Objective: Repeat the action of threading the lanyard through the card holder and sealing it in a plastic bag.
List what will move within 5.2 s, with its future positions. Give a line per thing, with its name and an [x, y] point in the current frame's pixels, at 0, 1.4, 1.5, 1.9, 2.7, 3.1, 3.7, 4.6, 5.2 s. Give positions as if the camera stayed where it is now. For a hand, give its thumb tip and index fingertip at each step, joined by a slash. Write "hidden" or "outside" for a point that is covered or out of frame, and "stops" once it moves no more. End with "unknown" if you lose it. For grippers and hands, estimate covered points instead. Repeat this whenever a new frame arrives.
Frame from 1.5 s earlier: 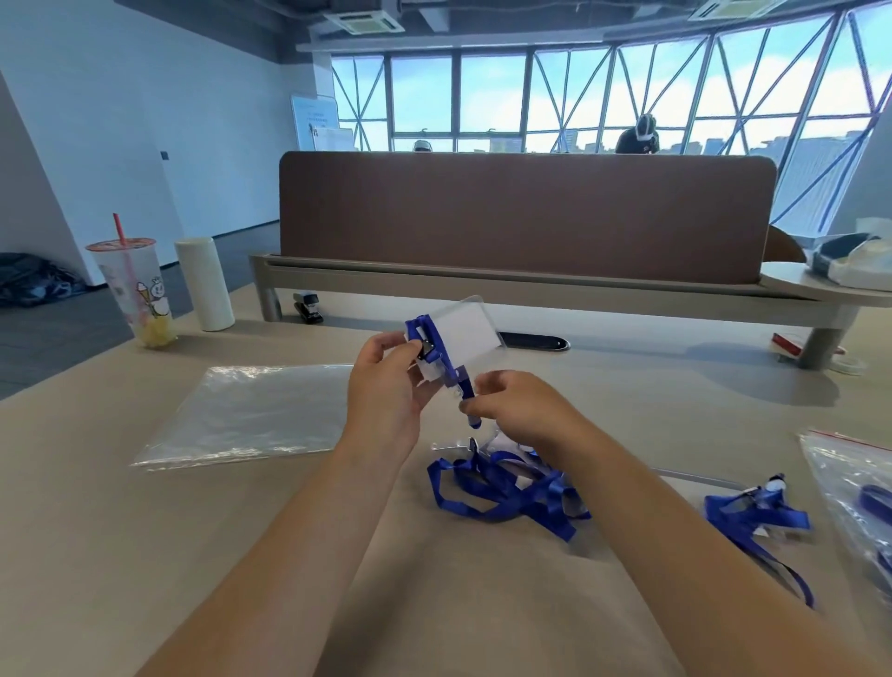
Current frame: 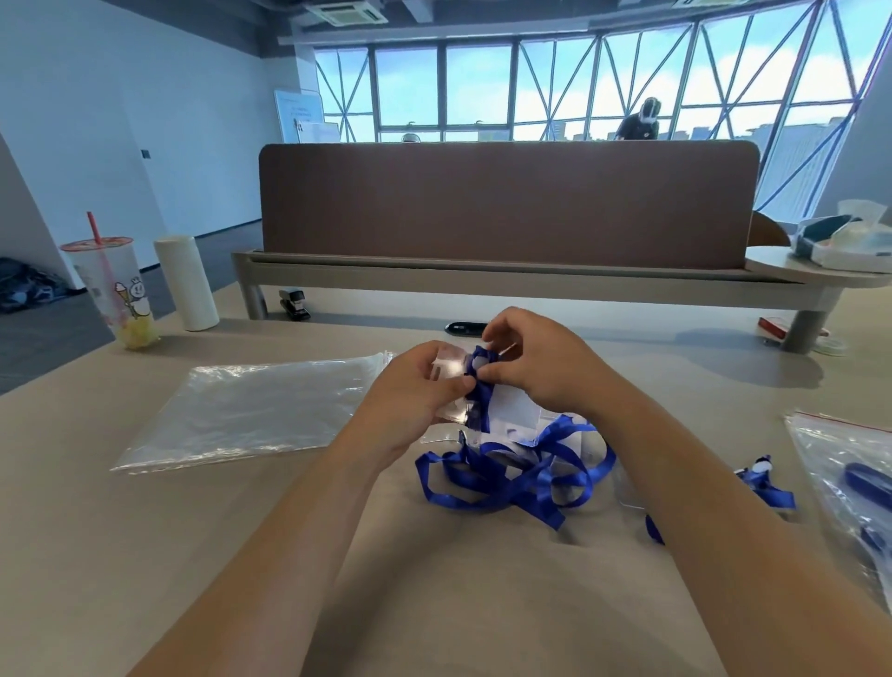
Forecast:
card holder with blue lanyard: [485, 394] [451, 399] [451, 397] [449, 393] [469, 381] [462, 398] [444, 398] [387, 417] [364, 430]
clear zip bag: [258, 410] [245, 413] [247, 413] [266, 409] [287, 402] [292, 398] [294, 403] [321, 404] [313, 419]
left hand: [470, 380]/[472, 360] [396, 436]/[365, 435] [392, 439]/[360, 445] [379, 427]/[364, 422] [419, 413]/[386, 409] [395, 373]/[394, 388] [411, 390]/[414, 401] [382, 351]/[382, 365] [311, 420]/[313, 424]
right hand: [475, 368]/[479, 340] [434, 359]/[440, 350] [433, 359]/[440, 348] [433, 355]/[441, 341] [448, 341]/[453, 325] [433, 364]/[438, 353] [425, 359]/[440, 353] [425, 354]/[439, 348] [421, 375]/[419, 379]

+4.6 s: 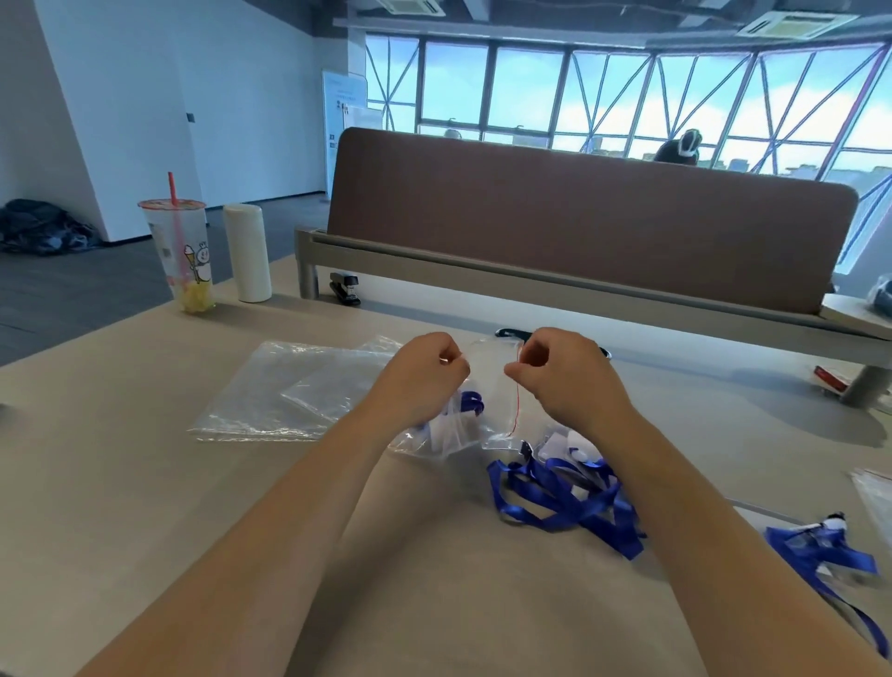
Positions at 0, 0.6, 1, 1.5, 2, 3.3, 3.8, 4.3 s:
card holder with blue lanyard: [460, 419] [440, 429] [418, 368] [424, 383] [424, 391] [429, 391] [422, 397] [417, 399]
clear zip bag: [432, 402] [428, 407] [428, 344] [449, 365] [437, 376] [437, 381] stops
left hand: [463, 351]/[460, 366] [391, 412]/[390, 416] [386, 296]/[390, 296] [411, 332]/[417, 339] [411, 343]/[411, 345] [422, 341]/[423, 349] [431, 357]/[430, 348] [427, 350]/[424, 335]
right hand: [506, 361]/[520, 357] [503, 381]/[497, 384] [480, 310]/[509, 316] [497, 339]/[504, 332] [465, 349]/[464, 353] [441, 343]/[439, 349] [453, 354]/[447, 357] [469, 358]/[464, 360]

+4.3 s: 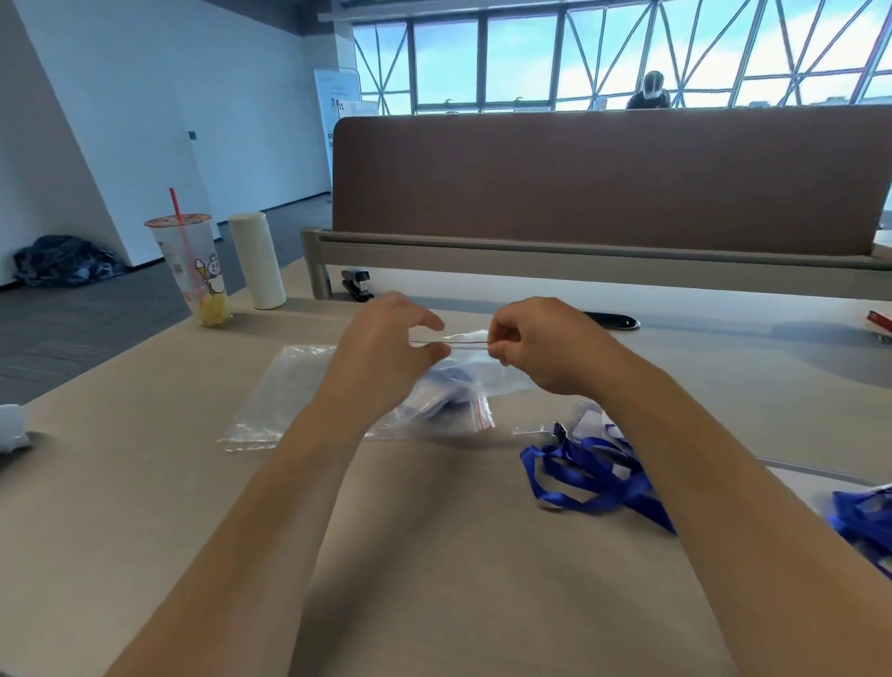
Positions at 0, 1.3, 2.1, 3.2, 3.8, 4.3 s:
card holder with blue lanyard: [439, 391] [430, 400] [425, 394] outside hidden outside
clear zip bag: [453, 374] [462, 361] [446, 344] outside hidden outside
left hand: [444, 339]/[440, 323] [420, 316]/[403, 330] [359, 287]/[370, 289] outside outside outside
right hand: [489, 342]/[484, 344] [532, 291]/[530, 298] [568, 255]/[555, 259] outside unknown

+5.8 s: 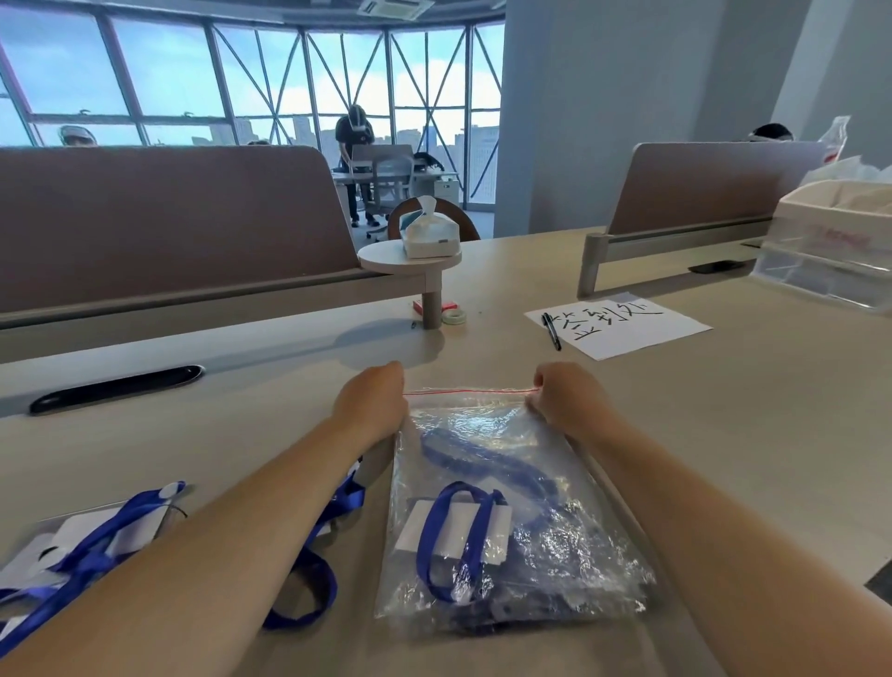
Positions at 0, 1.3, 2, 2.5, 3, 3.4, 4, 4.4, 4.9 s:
clear zip bag: [495, 496] outside stops
card holder with blue lanyard: [105, 537] [105, 537] [105, 525] [48, 478] outside outside outside outside outside
left hand: [394, 393]/[398, 391] outside [45, 591]/[52, 511] outside outside outside outside outside outside
right hand: [534, 399]/[540, 390] [84, 506]/[108, 498] [80, 558]/[109, 471] [56, 547]/[109, 537] [15, 526]/[28, 533] outside outside outside outside

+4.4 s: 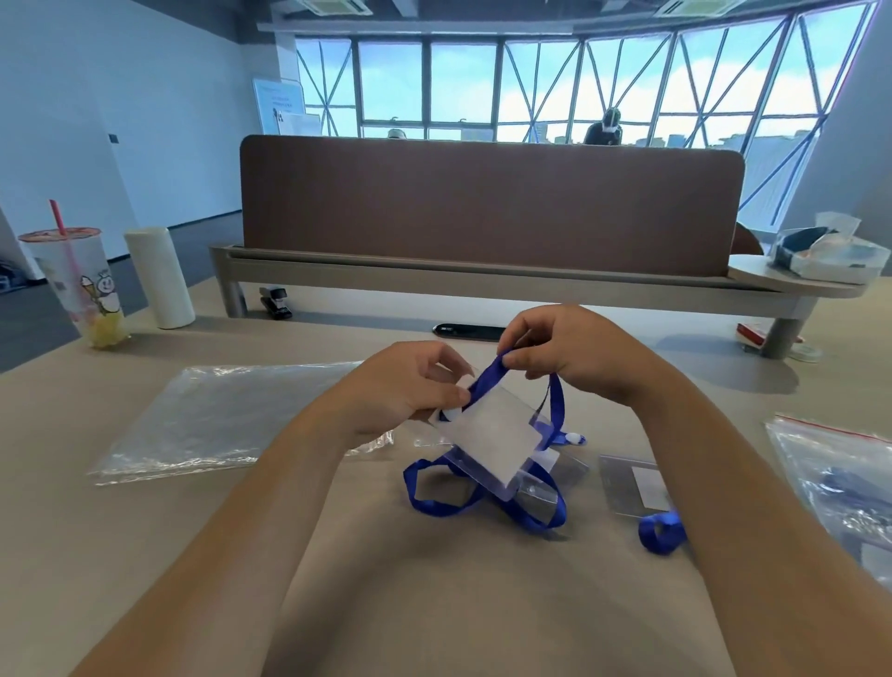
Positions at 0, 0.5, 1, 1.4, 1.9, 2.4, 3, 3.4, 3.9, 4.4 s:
card holder with blue lanyard: [491, 430] [435, 327] [445, 347] [496, 417] [463, 337] [425, 333] [463, 382] [477, 394] [481, 401] [468, 390]
left hand: [468, 392]/[472, 374] [404, 328]/[398, 316] [416, 319]/[420, 318] [463, 370]/[469, 360] [422, 328]/[429, 315] [391, 325]/[389, 310] [441, 354]/[441, 342] [451, 362]/[453, 353] [456, 365]/[457, 359] [448, 360]/[439, 349]
right hand: [504, 354]/[500, 353] [454, 399]/[443, 408] [483, 367]/[485, 377] [493, 339]/[488, 342] [476, 370]/[467, 386] [463, 404]/[452, 408] [475, 365]/[460, 357] [473, 344]/[468, 347] [474, 343]/[470, 341] [465, 361]/[462, 348]

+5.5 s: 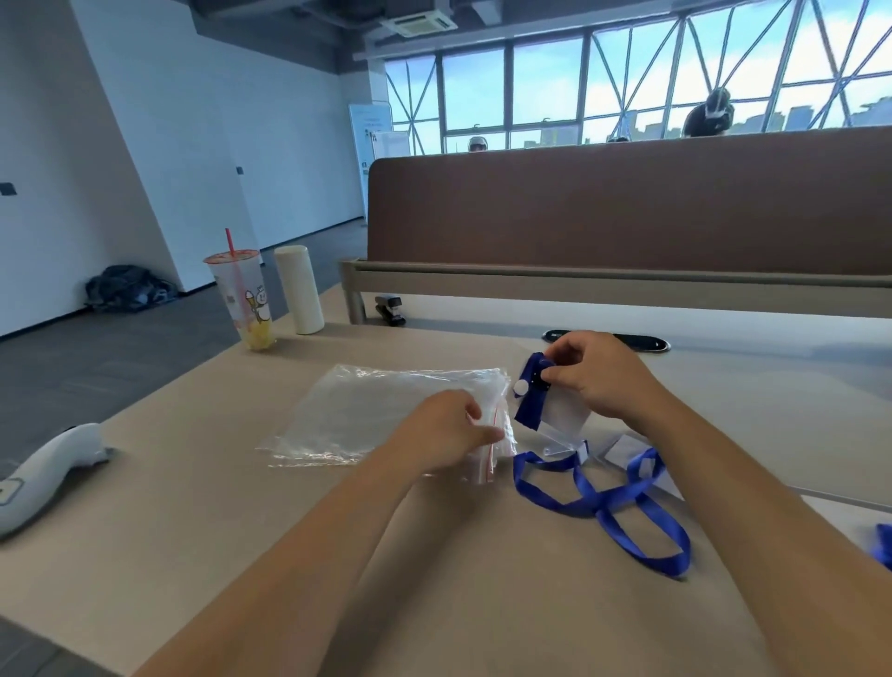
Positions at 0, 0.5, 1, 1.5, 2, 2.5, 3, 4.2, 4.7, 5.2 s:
card holder with blue lanyard: [551, 402] [546, 398] [584, 364] [558, 396] [554, 395] [517, 392] [502, 409] [476, 392] stops
clear zip bag: [387, 415] [398, 412] [435, 385] [441, 401] [448, 394] [458, 395] [481, 392] [497, 372] stops
left hand: [501, 429]/[480, 416] [487, 412]/[483, 421] [509, 372]/[503, 378] [504, 357]/[502, 364] [518, 379]/[517, 385] [509, 363]/[512, 370] [495, 356]/[498, 366] [465, 332]/[471, 334] [459, 347]/[459, 348] [467, 341]/[469, 346]
right hand: [540, 367]/[541, 357] [536, 366]/[537, 356] [575, 330]/[572, 321] [539, 364]/[535, 348] [536, 356]/[554, 347] [534, 351]/[532, 348] [551, 360]/[549, 331] [560, 337]/[564, 332] [551, 348]/[555, 351] [515, 352]/[511, 352]

